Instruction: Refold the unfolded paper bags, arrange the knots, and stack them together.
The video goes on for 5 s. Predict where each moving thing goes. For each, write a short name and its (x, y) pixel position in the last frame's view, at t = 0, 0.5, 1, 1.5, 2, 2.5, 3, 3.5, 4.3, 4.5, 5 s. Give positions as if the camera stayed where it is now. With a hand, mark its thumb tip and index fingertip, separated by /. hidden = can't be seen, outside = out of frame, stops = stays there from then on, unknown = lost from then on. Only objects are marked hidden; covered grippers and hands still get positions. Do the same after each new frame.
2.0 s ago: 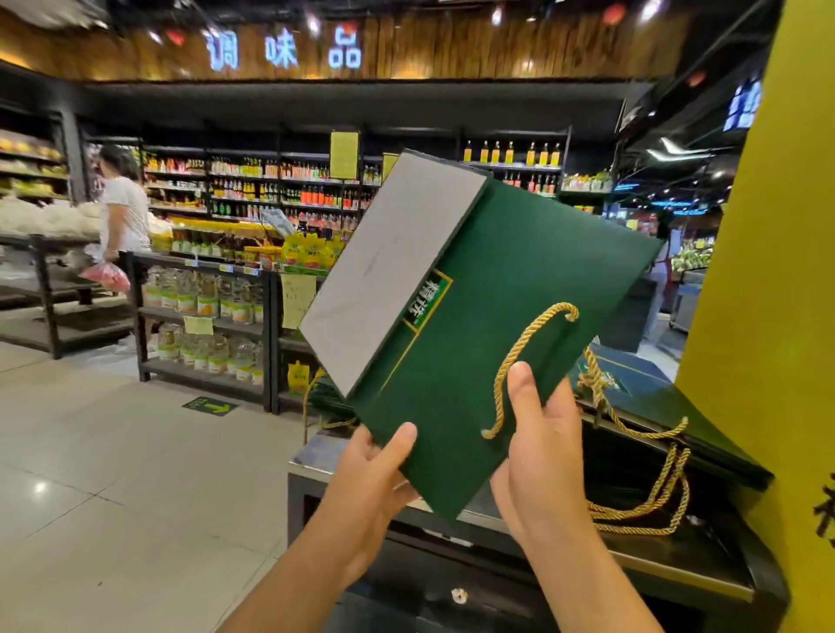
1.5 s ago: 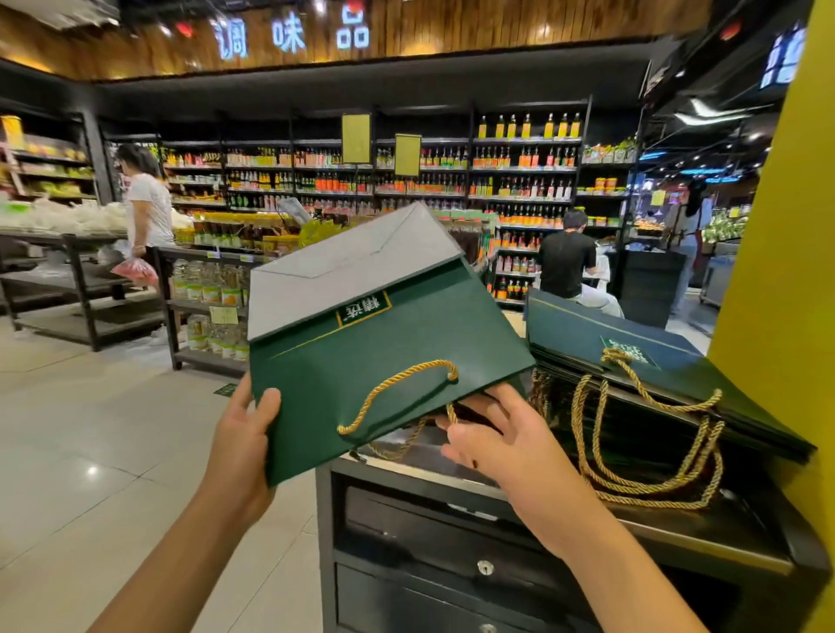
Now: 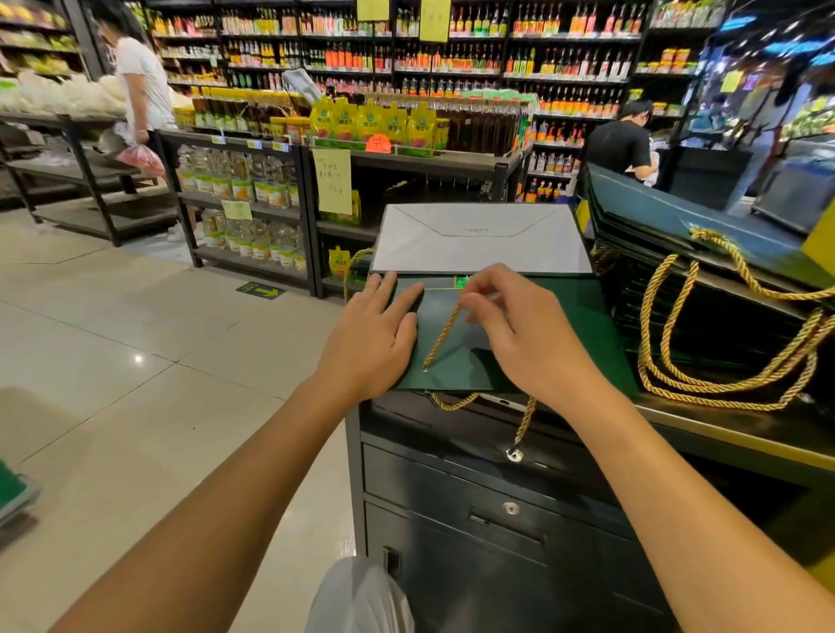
green paper bag with gold rope handles: (485, 290) (484, 295) (483, 296) (483, 293) (478, 295) (477, 157) (495, 140) (412, 237) (426, 287) stops
left hand: (410, 310)/(415, 276) (419, 315)/(418, 288) (427, 315)/(418, 289) (430, 314)/(419, 287) (374, 303)/(358, 273) (388, 256)/(393, 250) (397, 285)/(378, 255) (299, 282)/(284, 246) (330, 282)/(326, 254) (436, 283)/(445, 277) (497, 344)/(496, 351)
right hand: (466, 295)/(460, 298) (552, 363)/(535, 330) (583, 315)/(571, 310) (583, 321)/(578, 294) (441, 387)/(450, 304) (544, 237)/(534, 184) (567, 205)/(564, 207) (528, 374)/(516, 308) (517, 332)/(498, 301) stops

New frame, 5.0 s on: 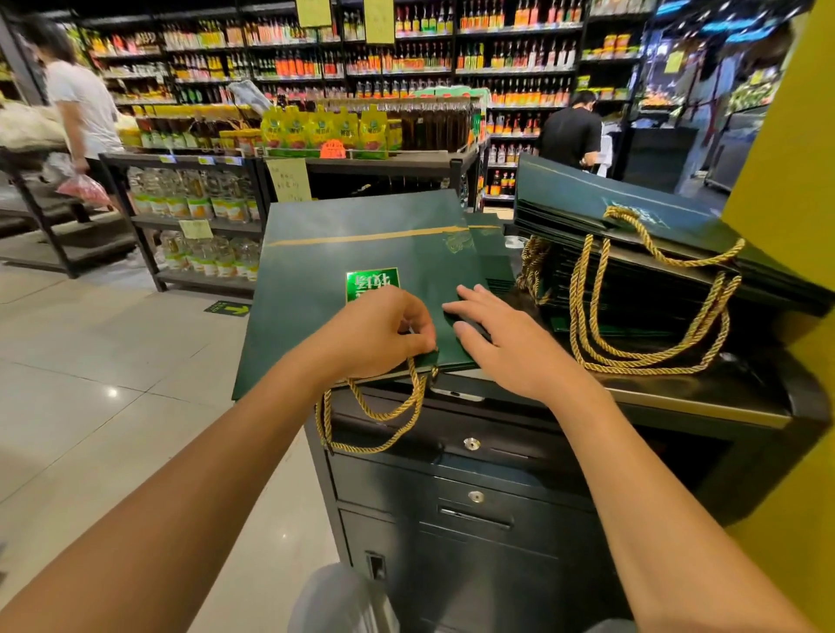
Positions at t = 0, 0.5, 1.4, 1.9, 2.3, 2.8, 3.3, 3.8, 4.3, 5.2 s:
green paper bag with gold rope handles: (365, 290) (365, 289) (366, 290) (368, 293) (373, 311) (315, 219) (469, 106) (639, 164) (628, 206) (613, 232)
left hand: (436, 338)/(434, 345) (382, 304)/(392, 306) (272, 295)/(276, 296) (285, 312)/(261, 282) (300, 326)/(257, 284) (216, 222)/(183, 171) (365, 92)/(341, 49) (550, 140)/(529, 122) (605, 164)/(582, 139) (601, 220)/(593, 199)
right hand: (457, 322)/(441, 300) (460, 323)/(442, 300) (460, 324)/(442, 301) (455, 331)/(454, 291) (456, 307)/(480, 253) (423, 213)/(436, 159) (576, 113)/(592, 79) (714, 164)/(731, 174) (669, 187)/(684, 178) (641, 228)/(659, 214)

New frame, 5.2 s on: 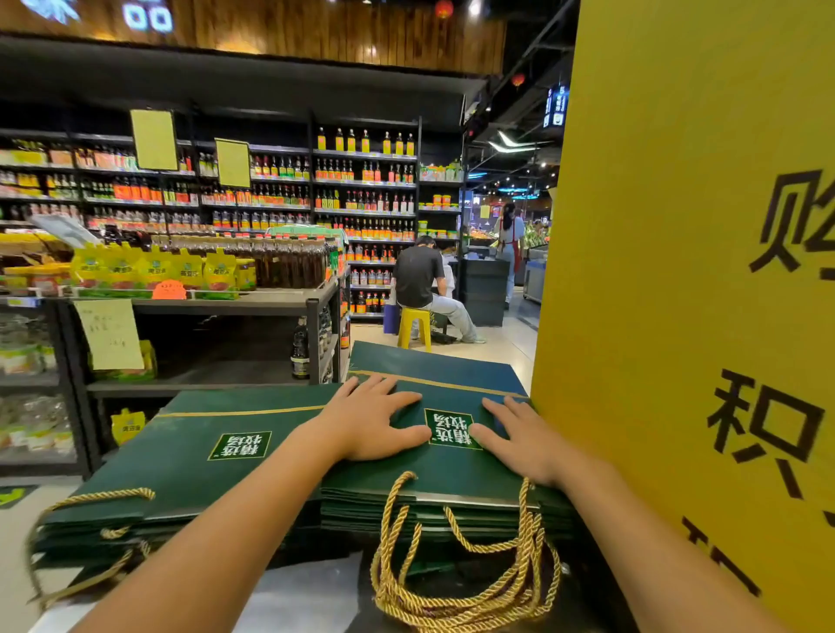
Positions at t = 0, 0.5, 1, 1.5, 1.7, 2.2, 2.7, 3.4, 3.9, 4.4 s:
green paper bag with gold rope handles: (446, 426) (463, 409) stops
green paper bag with gold rope handles: (237, 446) (237, 446) (218, 452) (220, 458) (214, 458) (175, 502) (180, 529) (188, 525) (194, 514) (195, 514)
left hand: (431, 424)/(424, 392) (239, 393)/(245, 397) (79, 490)/(69, 499) (94, 499)/(75, 540) (79, 505)/(71, 529) outside outside (207, 511)/(235, 474) (246, 555)/(258, 493) (245, 560)/(260, 499)
right hand: (469, 422)/(483, 396) (308, 365)/(319, 372) (238, 455)/(272, 453) (246, 483)/(317, 459) (255, 486)/(321, 439) (260, 555)/(314, 485) (270, 573)/(321, 522) (285, 557)/(314, 527) (264, 589)/(274, 607) outside

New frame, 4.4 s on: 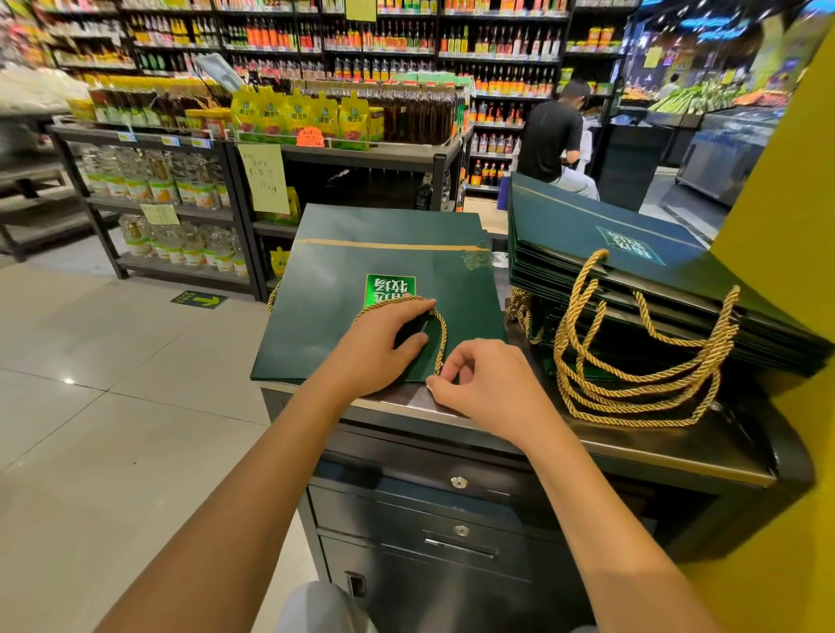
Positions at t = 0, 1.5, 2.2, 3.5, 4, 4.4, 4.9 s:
green paper bag with gold rope handles: (388, 292) (381, 308) stops
left hand: (423, 334)/(433, 294) (431, 388)/(432, 349) (434, 387)/(429, 359) (432, 370)/(414, 370) (437, 366)/(432, 366) (423, 396)/(413, 390) (259, 342)/(246, 345)
right hand: (426, 375)/(443, 385) (461, 341)/(461, 343) (439, 348)/(441, 352) (456, 355)/(440, 342) (458, 355)/(441, 346) (452, 363)/(443, 351) (437, 365)/(442, 333)

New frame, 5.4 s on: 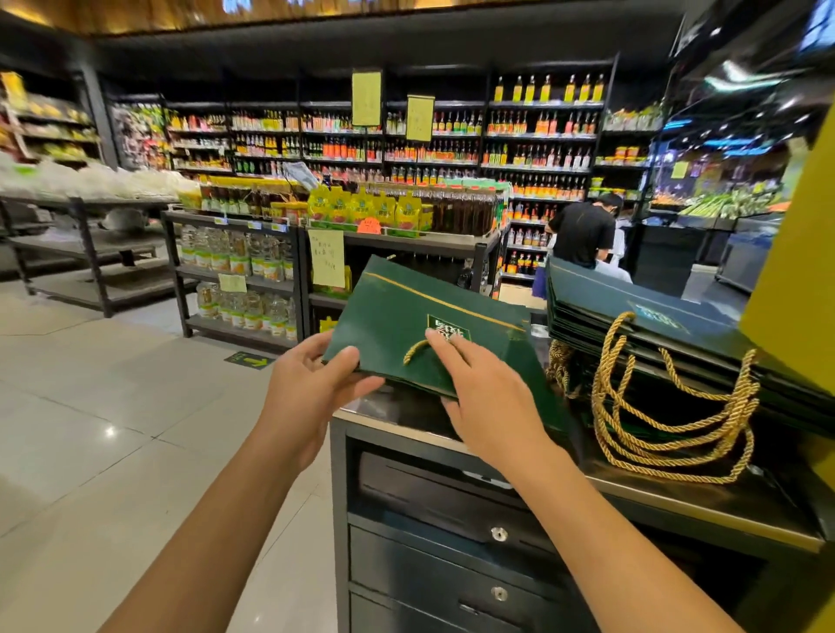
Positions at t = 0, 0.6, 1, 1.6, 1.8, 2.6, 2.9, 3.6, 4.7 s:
green paper bag with gold rope handles: (441, 333) (479, 236) (416, 290) (402, 363) (414, 367) (418, 371) stops
left hand: (354, 350)/(353, 333) (406, 347)/(397, 350) (332, 346)/(327, 316) (319, 377)/(317, 352) (338, 377)/(336, 361) (486, 414)/(492, 412) (477, 392)/(480, 399) (395, 377)/(405, 376) (383, 410)/(387, 410)
right hand: (442, 390)/(431, 324) (518, 276)/(498, 284) (460, 336)/(452, 330) (483, 373)/(475, 362) (486, 396)/(472, 372) (503, 394)/(477, 376) stops

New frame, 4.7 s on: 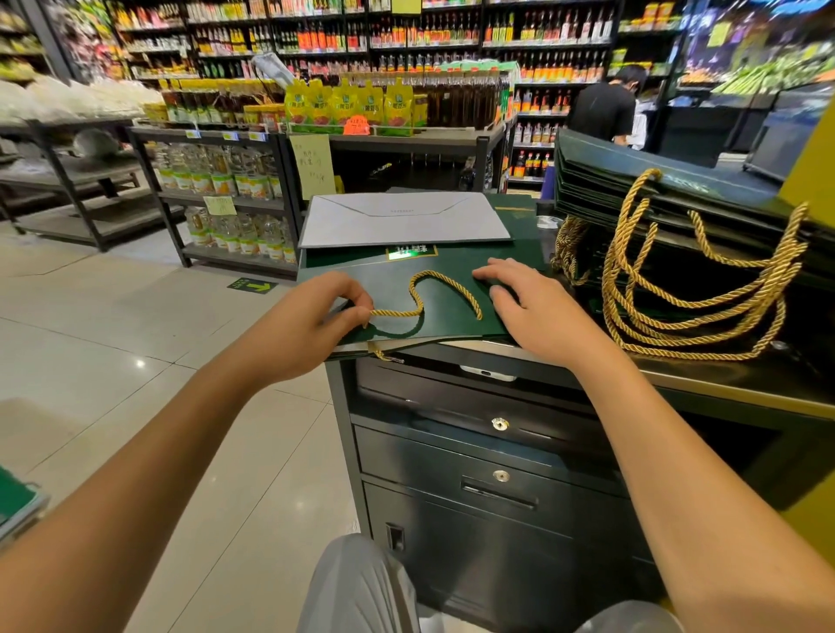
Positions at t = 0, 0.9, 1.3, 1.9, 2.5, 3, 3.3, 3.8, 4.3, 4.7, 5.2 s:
green paper bag with gold rope handles: (408, 265) (408, 265) (402, 260) (453, 95) (363, 146) (374, 252) (395, 253) stops
left hand: (368, 307)/(373, 308) (295, 264)/(300, 255) (303, 277)/(302, 276) (368, 239)/(382, 255) (269, 237)/(264, 204) (276, 274)/(274, 250) (303, 268)/(303, 256) (462, 288)/(455, 291) (465, 295)/(467, 297) (440, 264)/(445, 270) (338, 314)/(364, 310)
right hand: (499, 286)/(475, 271) (499, 290)/(476, 275) (404, 347)/(419, 267) (539, 123)/(521, 121) (446, 246)/(430, 251) (474, 274)/(464, 264) (485, 289)/(467, 269) (486, 286)/(468, 268) (491, 286)/(470, 271) stops

